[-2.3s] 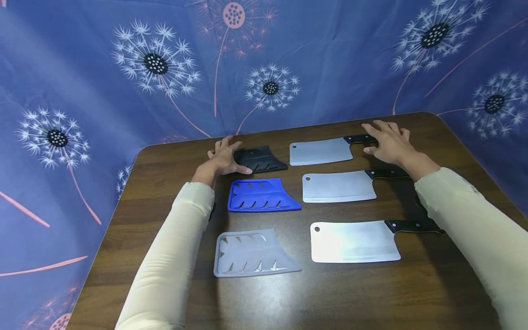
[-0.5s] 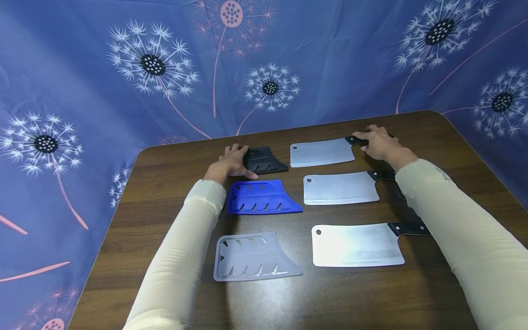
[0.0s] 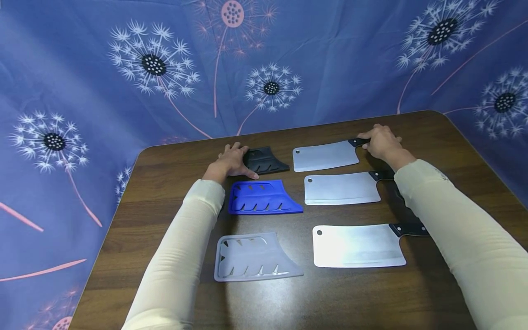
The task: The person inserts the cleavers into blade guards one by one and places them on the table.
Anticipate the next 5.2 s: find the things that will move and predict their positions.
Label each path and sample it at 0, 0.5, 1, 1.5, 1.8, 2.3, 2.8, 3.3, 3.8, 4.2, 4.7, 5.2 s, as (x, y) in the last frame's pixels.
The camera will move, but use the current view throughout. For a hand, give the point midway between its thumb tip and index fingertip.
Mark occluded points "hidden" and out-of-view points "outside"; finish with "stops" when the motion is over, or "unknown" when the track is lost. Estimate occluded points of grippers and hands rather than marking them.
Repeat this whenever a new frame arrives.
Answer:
black blade guard: (256, 161) (256, 162) (254, 159) (251, 156) (250, 151) (249, 149) (247, 145) (247, 141) (247, 140) (246, 139) (248, 140) (251, 141)
steel cleaver with black handle: (340, 153) (341, 153) (342, 144) (350, 136) (355, 130) (356, 128) (357, 125) (358, 123) (355, 125) (355, 124) (356, 126) (357, 129)
left hand: (258, 161) (257, 161) (255, 160) (252, 156) (251, 152) (247, 150) (245, 147) (245, 143) (245, 142) (244, 142) (246, 142) (249, 142)
right hand: (369, 140) (372, 140) (378, 129) (396, 119) (404, 113) (412, 109) (410, 105) (408, 102) (408, 104) (408, 103) (413, 105) (413, 108)

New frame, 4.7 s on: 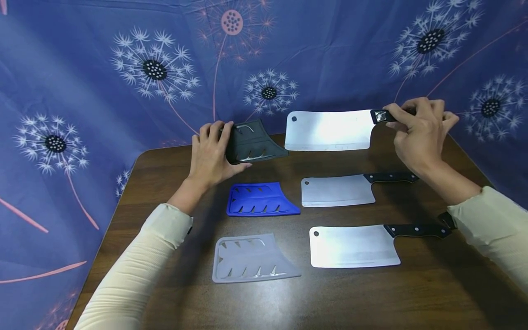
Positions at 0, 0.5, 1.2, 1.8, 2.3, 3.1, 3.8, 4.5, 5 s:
black blade guard: (247, 143) (250, 144) (250, 146) (258, 148) (262, 152) (263, 148) (264, 151) (281, 148) (282, 149)
steel cleaver with black handle: (351, 128) (351, 132) (346, 135) (337, 140) (330, 144) (329, 140) (325, 142) (305, 142) (306, 143)
left hand: (245, 144) (248, 145) (248, 147) (255, 147) (259, 151) (261, 149) (263, 153) (277, 150) (280, 150)
right hand: (405, 109) (404, 112) (395, 118) (381, 120) (375, 122) (375, 119) (367, 120) (340, 127) (338, 128)

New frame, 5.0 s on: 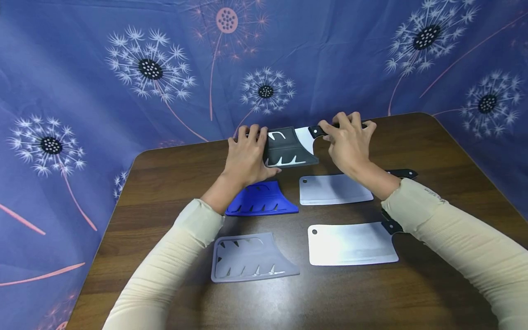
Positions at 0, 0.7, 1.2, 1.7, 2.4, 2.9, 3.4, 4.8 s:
black blade guard: (279, 148) (280, 146) (279, 147) (279, 150) (281, 154) (279, 158) (278, 160) (276, 161)
steel cleaver with black handle: (303, 141) (303, 141) (301, 141) (300, 144) (299, 149) (298, 153) stops
left hand: (277, 148) (279, 147) (280, 148) (280, 151) (281, 156) stops
right hand: (335, 126) (335, 126) (333, 127) (330, 133) (325, 139) (320, 143) (318, 146) (325, 146)

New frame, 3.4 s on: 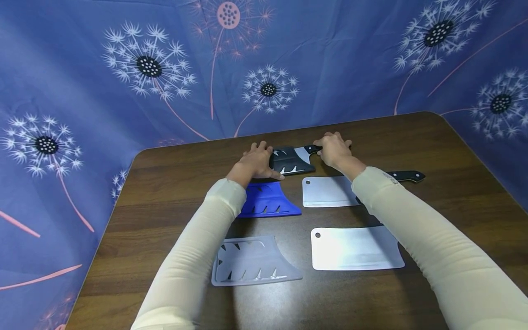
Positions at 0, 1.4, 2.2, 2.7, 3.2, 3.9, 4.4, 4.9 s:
left hand: (283, 162) (285, 159) (284, 174) (270, 185) (261, 192) (256, 200) stops
right hand: (322, 146) (330, 147) (359, 158) (377, 165) (390, 166) (401, 170) (399, 173) (398, 173)

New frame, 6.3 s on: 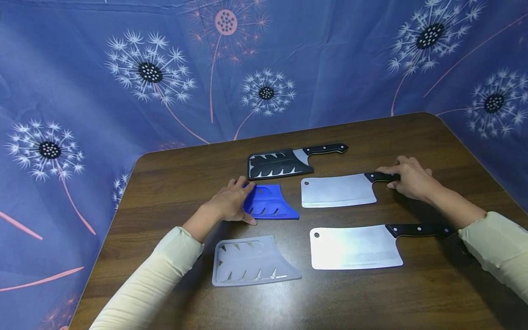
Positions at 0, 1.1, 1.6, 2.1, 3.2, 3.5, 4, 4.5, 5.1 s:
blue blade guard: (260, 203) (259, 201) (258, 190) (257, 177) (255, 171) (257, 173) (257, 173) (265, 174) (265, 175)
steel cleaver with black handle: (356, 188) (358, 187) (359, 172) (363, 158) (366, 157) (365, 159) (359, 161) (347, 165) (347, 164)
left hand: (260, 203) (258, 202) (256, 190) (253, 179) (251, 174) (252, 174) (252, 176) (260, 176) (260, 176)
right hand: (391, 177) (399, 176) (408, 161) (416, 150) (419, 147) (421, 146) (413, 149) (396, 150) (393, 151)

